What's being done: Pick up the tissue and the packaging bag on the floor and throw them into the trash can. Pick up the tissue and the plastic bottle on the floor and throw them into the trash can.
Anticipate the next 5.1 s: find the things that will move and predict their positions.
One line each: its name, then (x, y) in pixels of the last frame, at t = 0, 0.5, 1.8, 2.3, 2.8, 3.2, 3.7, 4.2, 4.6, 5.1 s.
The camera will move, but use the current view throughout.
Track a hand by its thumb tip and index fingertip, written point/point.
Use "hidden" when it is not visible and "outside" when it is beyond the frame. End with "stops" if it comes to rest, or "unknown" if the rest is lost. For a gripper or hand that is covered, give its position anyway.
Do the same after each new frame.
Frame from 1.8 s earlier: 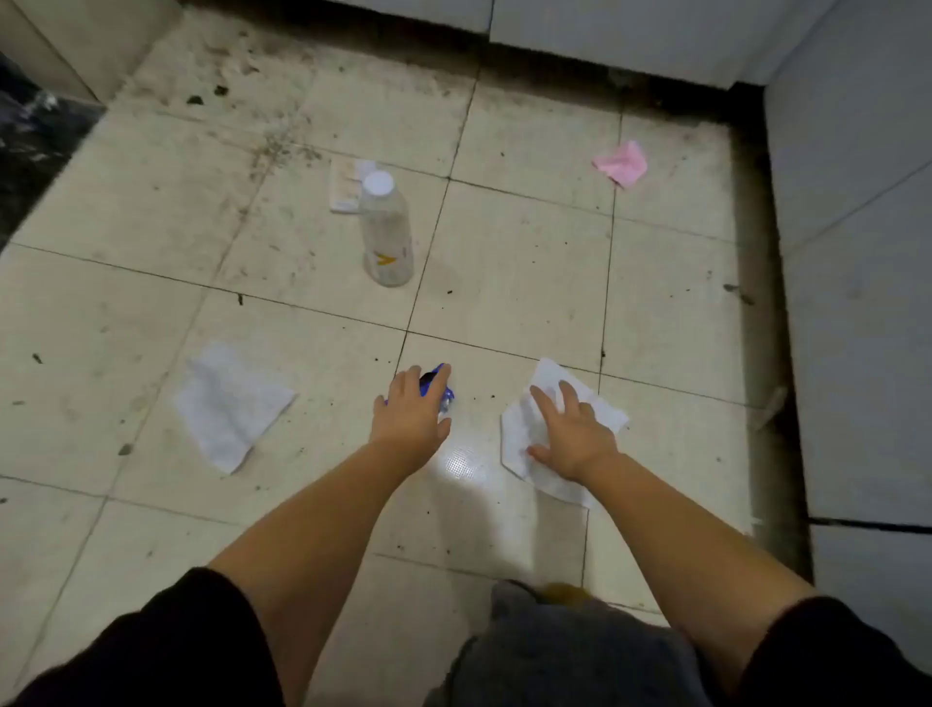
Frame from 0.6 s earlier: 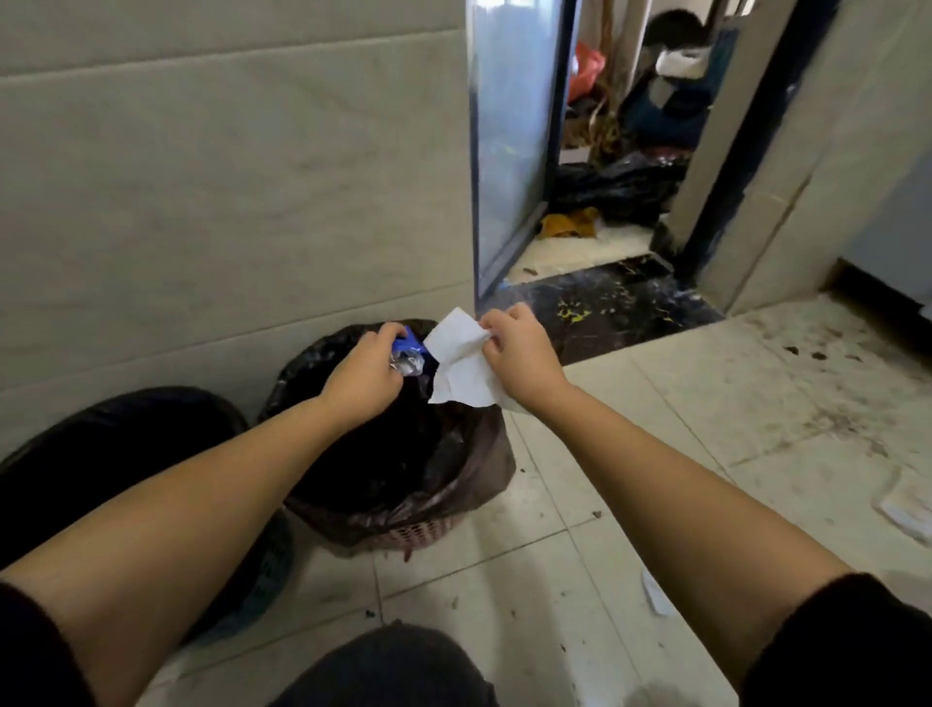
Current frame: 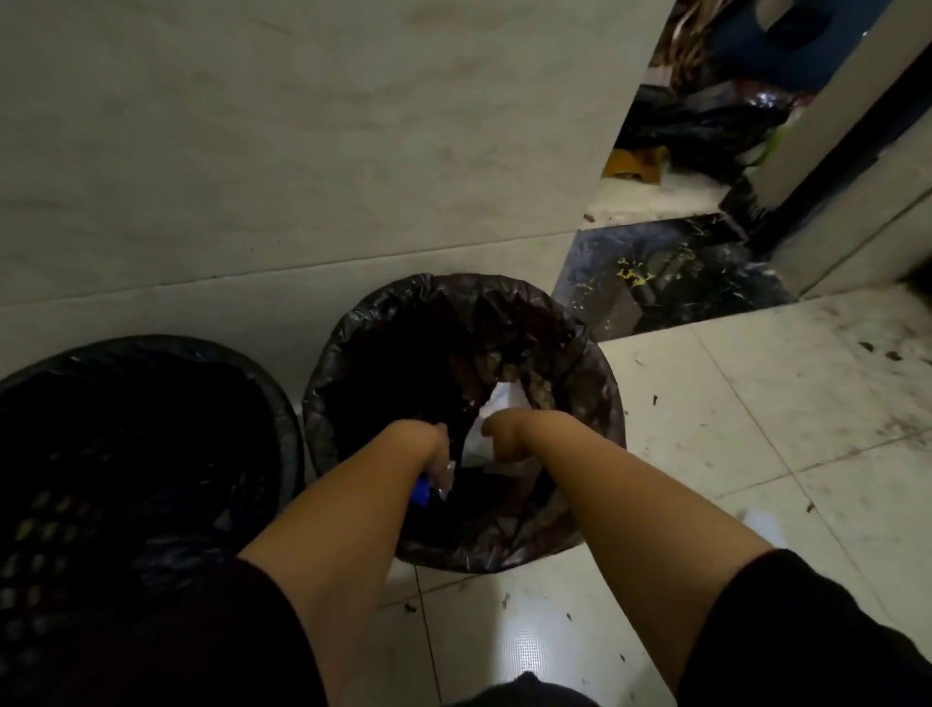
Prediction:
white tissue: (760, 528) (760, 528) (787, 581) (661, 350) (442, 490) stops
clear bottle with white cap and orange V: hidden hidden outside (881, 376) (752, 361) (219, 345) (112, 564) (193, 580) (193, 580) hidden
left hand: (446, 489)/(434, 428) (667, 316)/(650, 313) (774, 568)/(780, 572) (616, 336)/(629, 334) (461, 396)/(459, 346) (269, 479)/(255, 423) (137, 666)/outside (141, 660)/(123, 681) (372, 375)/(347, 372) (872, 351)/(852, 338)
right hand: (490, 457)/(491, 441) (744, 324)/(715, 311) outside (869, 322)/(872, 257) (728, 302)/(722, 232) (286, 195)/(260, 92) (144, 490)/(182, 463) (208, 504)/(221, 493) (398, 273)/(400, 280) outside/(931, 391)

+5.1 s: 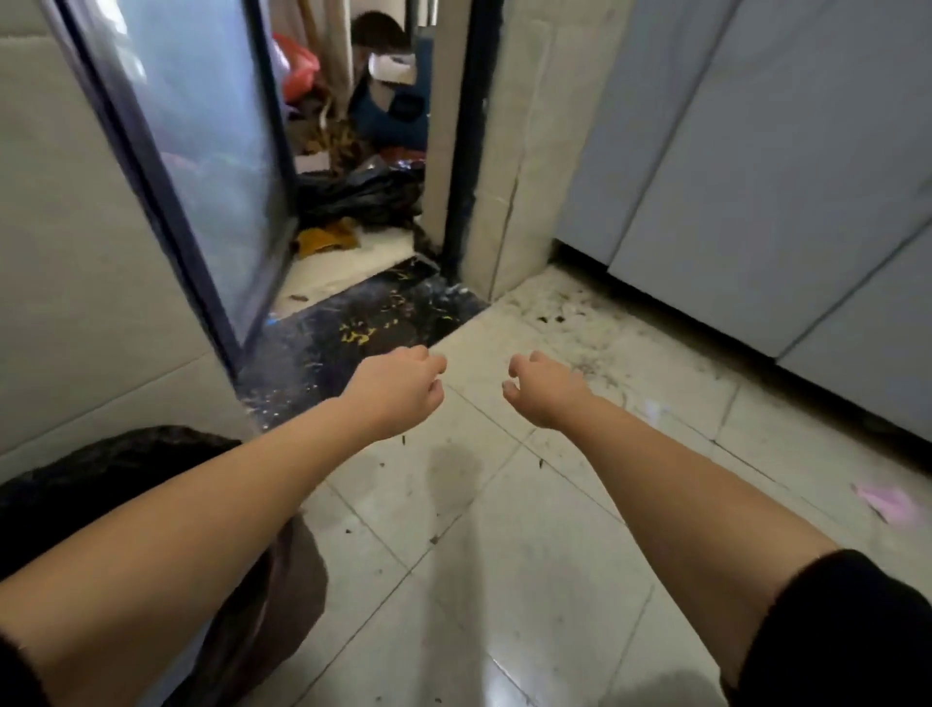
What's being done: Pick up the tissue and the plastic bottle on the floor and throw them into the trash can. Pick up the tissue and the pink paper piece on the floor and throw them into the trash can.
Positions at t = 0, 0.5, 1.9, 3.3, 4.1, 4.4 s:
small white and beige tissue packet: (645, 413) (645, 413) (665, 400) (117, 637) (79, 623) (79, 623)
pink paper piece: (887, 503) (887, 503) (797, 408) (167, 575) (145, 524) (126, 480)
left hand: (442, 369)/(439, 361) (689, 446)/(677, 430) (636, 430)/(645, 429) (116, 671)/(107, 673) (257, 458)/(254, 466) (356, 358)/(339, 405)
right hand: (505, 375)/(514, 367) (790, 489)/(789, 481) (764, 436)/(751, 434) (169, 625)/(184, 583) (320, 408)/(323, 406) (459, 338)/(460, 350)

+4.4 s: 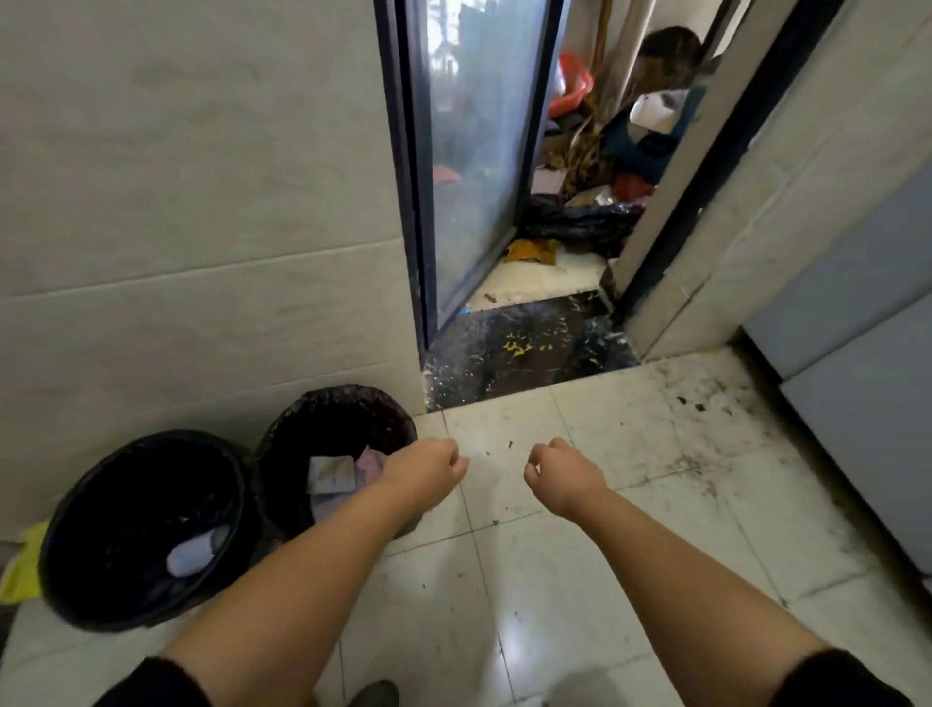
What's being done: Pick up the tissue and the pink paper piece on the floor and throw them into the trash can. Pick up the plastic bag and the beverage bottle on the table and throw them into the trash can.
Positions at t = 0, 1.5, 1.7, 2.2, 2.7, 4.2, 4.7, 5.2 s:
clear plastic bag with white label: hidden hidden hidden hidden hidden outside (322, 478) (349, 476)
red-labelled beverage bottle: hidden hidden hidden hidden hidden outside (398, 444) (399, 434)

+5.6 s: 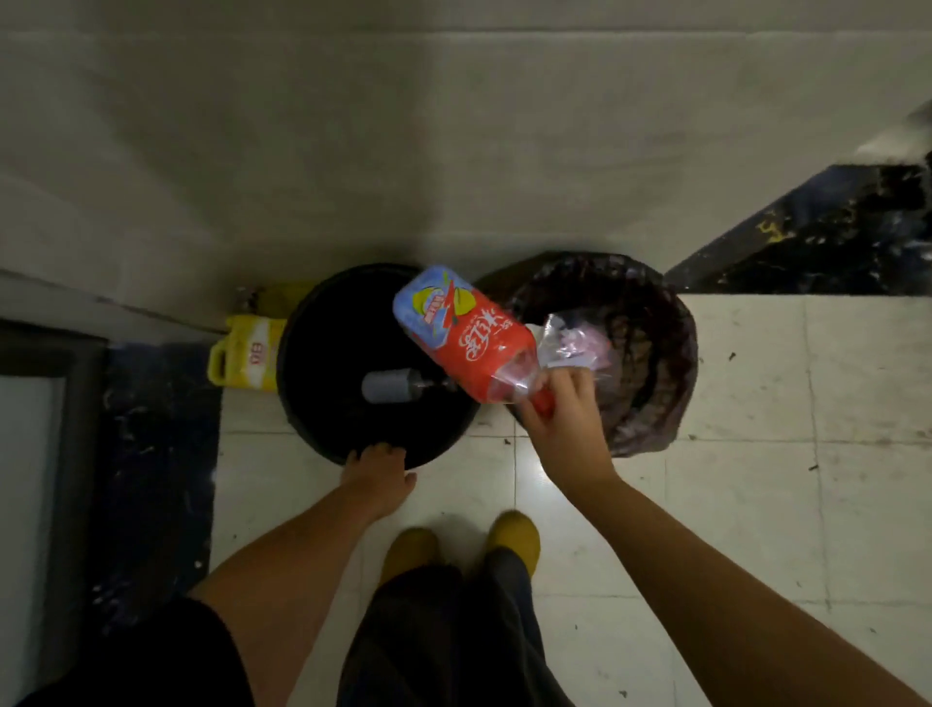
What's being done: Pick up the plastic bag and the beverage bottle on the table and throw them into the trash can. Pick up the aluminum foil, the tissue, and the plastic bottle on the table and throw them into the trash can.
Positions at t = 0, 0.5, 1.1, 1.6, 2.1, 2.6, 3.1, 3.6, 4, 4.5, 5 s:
red-labelled beverage bottle: (470, 337) (419, 361) stops
left hand: (413, 469)/(401, 443) (386, 470)/(387, 450) (282, 419)/(284, 373) unknown
right hand: (520, 396)/(533, 387) (422, 394)/(438, 380) (397, 330)/(434, 317) unknown

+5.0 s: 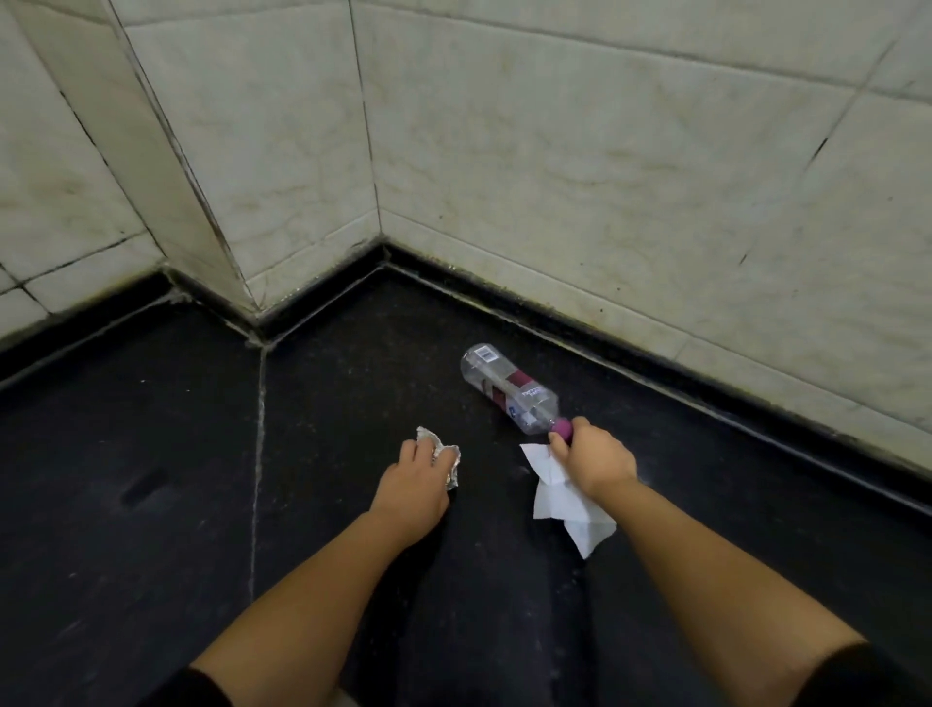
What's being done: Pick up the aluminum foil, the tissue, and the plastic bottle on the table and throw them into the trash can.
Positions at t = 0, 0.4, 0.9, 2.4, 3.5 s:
crumpled aluminum foil: (440, 456) (379, 585) hidden hidden hidden
long white tissue: (566, 499) (569, 606) outside hidden hidden
small clear bottle with pink cap: (513, 389) (454, 519) outside hidden hidden
left hand: (444, 481)/(452, 439) (398, 625)/(389, 563) unknown
right hand: (556, 429)/(574, 437) (523, 527)/(540, 516) outside unknown

